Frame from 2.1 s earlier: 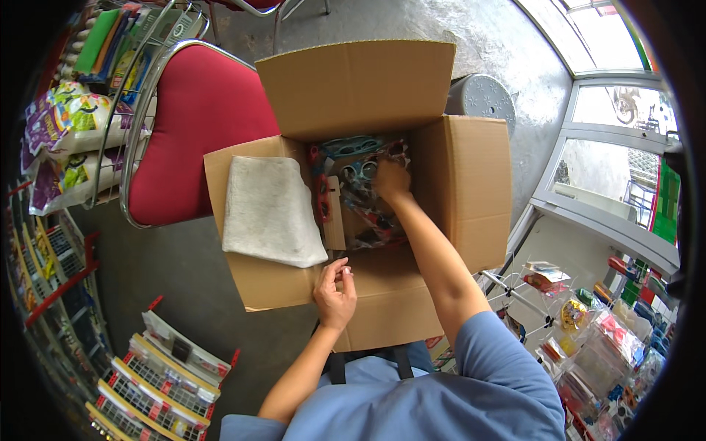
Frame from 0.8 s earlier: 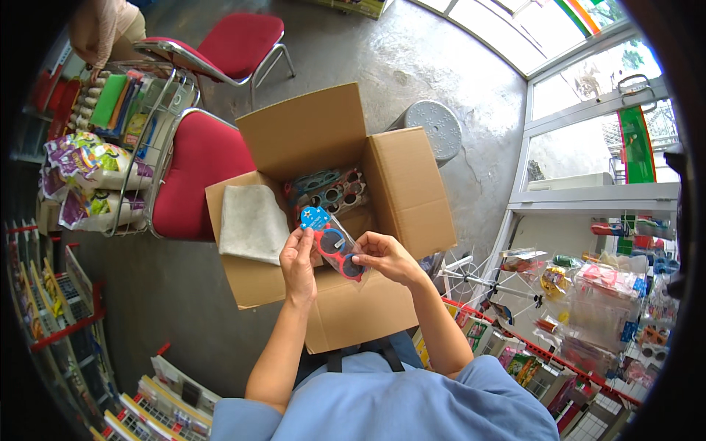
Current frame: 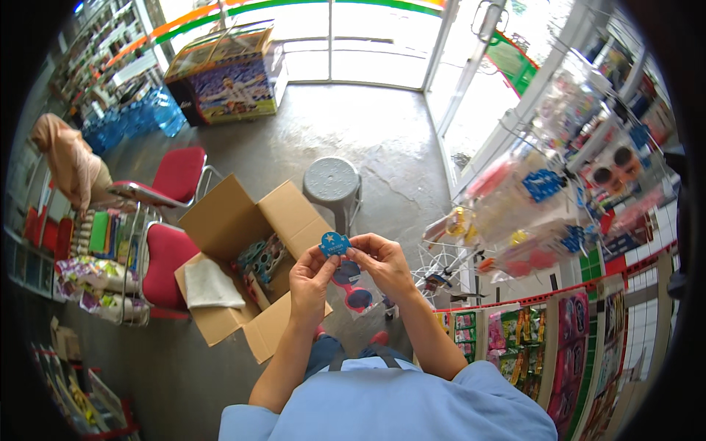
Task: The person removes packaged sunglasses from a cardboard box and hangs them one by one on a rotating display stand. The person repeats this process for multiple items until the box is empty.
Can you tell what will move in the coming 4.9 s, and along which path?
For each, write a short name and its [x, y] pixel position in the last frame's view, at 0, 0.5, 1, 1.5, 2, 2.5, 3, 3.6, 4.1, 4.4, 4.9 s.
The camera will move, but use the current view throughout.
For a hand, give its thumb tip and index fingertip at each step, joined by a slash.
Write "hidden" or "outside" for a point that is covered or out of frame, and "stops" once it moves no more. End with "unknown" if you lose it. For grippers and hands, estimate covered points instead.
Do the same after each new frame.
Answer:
packaged red sunglasses: [351, 281] [454, 288] [528, 281] [541, 284] [609, 224] [626, 197] [605, 168] [613, 169] stops
left hand: [333, 256]/[332, 244] [454, 268]/[455, 261] [541, 261]/[541, 253] [560, 259]/[560, 248] [641, 198]/[640, 169] [659, 169]/[660, 149] [632, 144]/[635, 128] [609, 189]/[612, 159] [415, 276]/[415, 258] [342, 303]/[342, 293] [283, 308]/[282, 301]
right hand: [349, 251]/[345, 244] [471, 262]/[470, 255] [557, 267]/[560, 257] [572, 269]/[580, 255] [646, 215]/[654, 197] [663, 185]/[667, 167] [637, 157]/[642, 142] [628, 179]/[641, 166] [483, 265]/[490, 244] [400, 287]/[397, 271] [304, 274]/[299, 265]

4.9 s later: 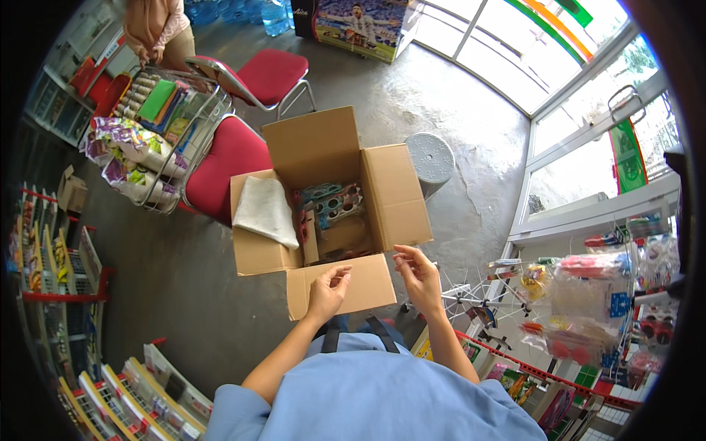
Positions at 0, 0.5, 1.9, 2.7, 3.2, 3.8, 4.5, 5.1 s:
packaged light blue sunglasses: hidden [312, 201] [333, 217] [334, 220] [440, 276] [547, 392] [582, 396] [589, 397]
left hand: [348, 276]/[350, 268] [322, 254]/[323, 248] [319, 259]/[317, 252] [307, 211]/[311, 211] [424, 250]/[422, 257] [551, 367]/[550, 365] [596, 364]/[594, 362] [603, 361]/[602, 358]
right hand: [398, 260]/[396, 247] [340, 224]/[338, 219] [340, 233]/[349, 217] [346, 250]/[356, 224] [446, 291]/[472, 263] [556, 369]/[561, 365] [596, 372]/[598, 367] [607, 370]/[612, 363]

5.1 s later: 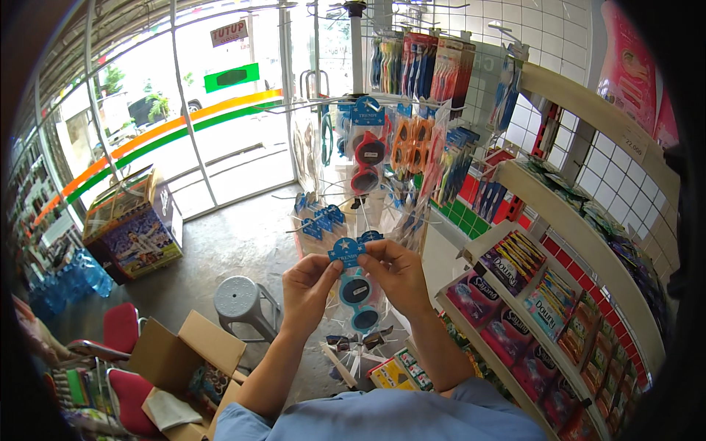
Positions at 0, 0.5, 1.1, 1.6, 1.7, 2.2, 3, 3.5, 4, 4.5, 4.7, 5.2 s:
packaged light blue sunglasses: [357, 295] [339, 304] [330, 309] [326, 314] [325, 315] [316, 292] [308, 176] [340, 174] [358, 178] [355, 157] [353, 152] [359, 158]
rotating wire display stand: [362, 209] [362, 209] [360, 207] [363, 206] [363, 206] [362, 225] stops
left hand: [338, 264]/[340, 264] [315, 275]/[316, 276] [304, 284]/[307, 284] unknown
right hand: [360, 258]/[360, 247] [380, 125]/[387, 94] [409, 110]/[409, 106] [466, 99]/[468, 95] [465, 100]/[469, 97] [454, 142]/[463, 135] [309, 112]/[303, 107] [364, 97]/[345, 100] [359, 108]/[354, 106] [361, 114]/[360, 99] [361, 113]/[359, 95] [328, 204]/[329, 181]

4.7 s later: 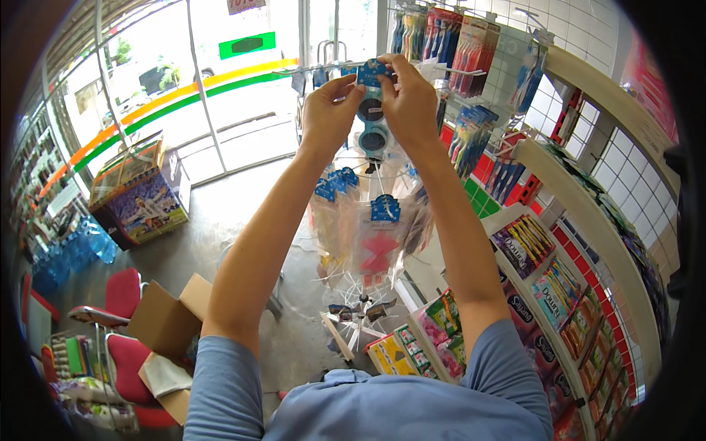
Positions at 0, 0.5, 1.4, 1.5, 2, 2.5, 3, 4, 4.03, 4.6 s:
left hand: [362, 87]/[355, 80] [301, 228]/[304, 213] [211, 369]/[213, 366] [207, 372]/[209, 369] [200, 380]/[202, 378] [205, 375]/[207, 374] [211, 373]/[212, 371] [214, 375]/[213, 374] [215, 375]/[214, 374] [206, 370]/[206, 370]
right hand: [383, 76]/[382, 58] [345, 161]/[347, 138] [223, 338]/[221, 334] [216, 341]/[214, 338] [198, 354]/[197, 351] [198, 355]/[197, 353] [201, 357]/[200, 355] [212, 340]/[213, 334] [212, 340]/[213, 335] [204, 348]/[204, 345]

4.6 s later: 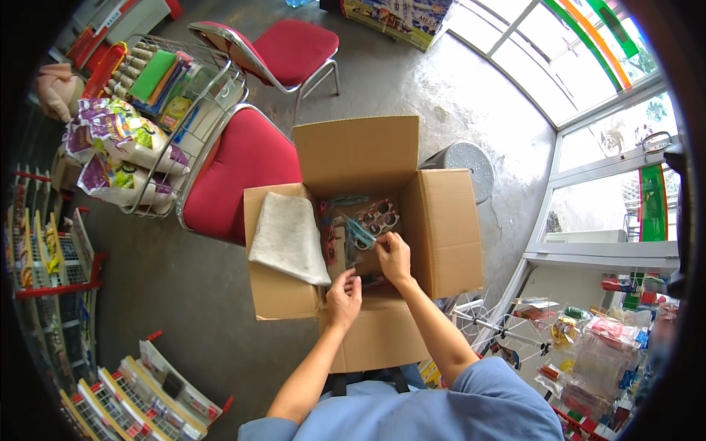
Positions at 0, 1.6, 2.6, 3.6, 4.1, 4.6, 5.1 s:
packaged light blue sunglasses: [360, 232] [535, 413] [594, 440] hidden hidden hidden hidden
left hand: [358, 277]/[353, 270] [562, 401]/[563, 396] unknown
right hand: [377, 244]/[381, 241] [563, 402]/[564, 396] unknown

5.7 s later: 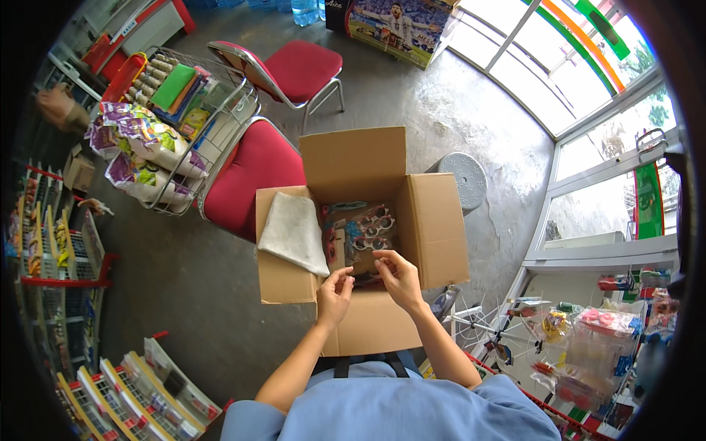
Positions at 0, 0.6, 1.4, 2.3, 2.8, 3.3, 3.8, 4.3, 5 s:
packaged light blue sunglasses: [347, 206] [347, 206] [346, 220] [371, 266] [506, 361] [546, 415] [580, 439] hidden hidden
left hand: [350, 279]/[351, 269] [348, 283]/[346, 273] [350, 285]/[347, 277] [355, 257]/[352, 256] [507, 357]/[511, 347] [554, 409]/[557, 405] [596, 427]/[598, 424] unknown
right hand: [377, 264]/[375, 256] [361, 219]/[366, 207] [357, 227]/[358, 220] [400, 285]/[409, 269] [517, 359]/[517, 352] [553, 413]/[557, 408] [593, 433]/[602, 430] unknown

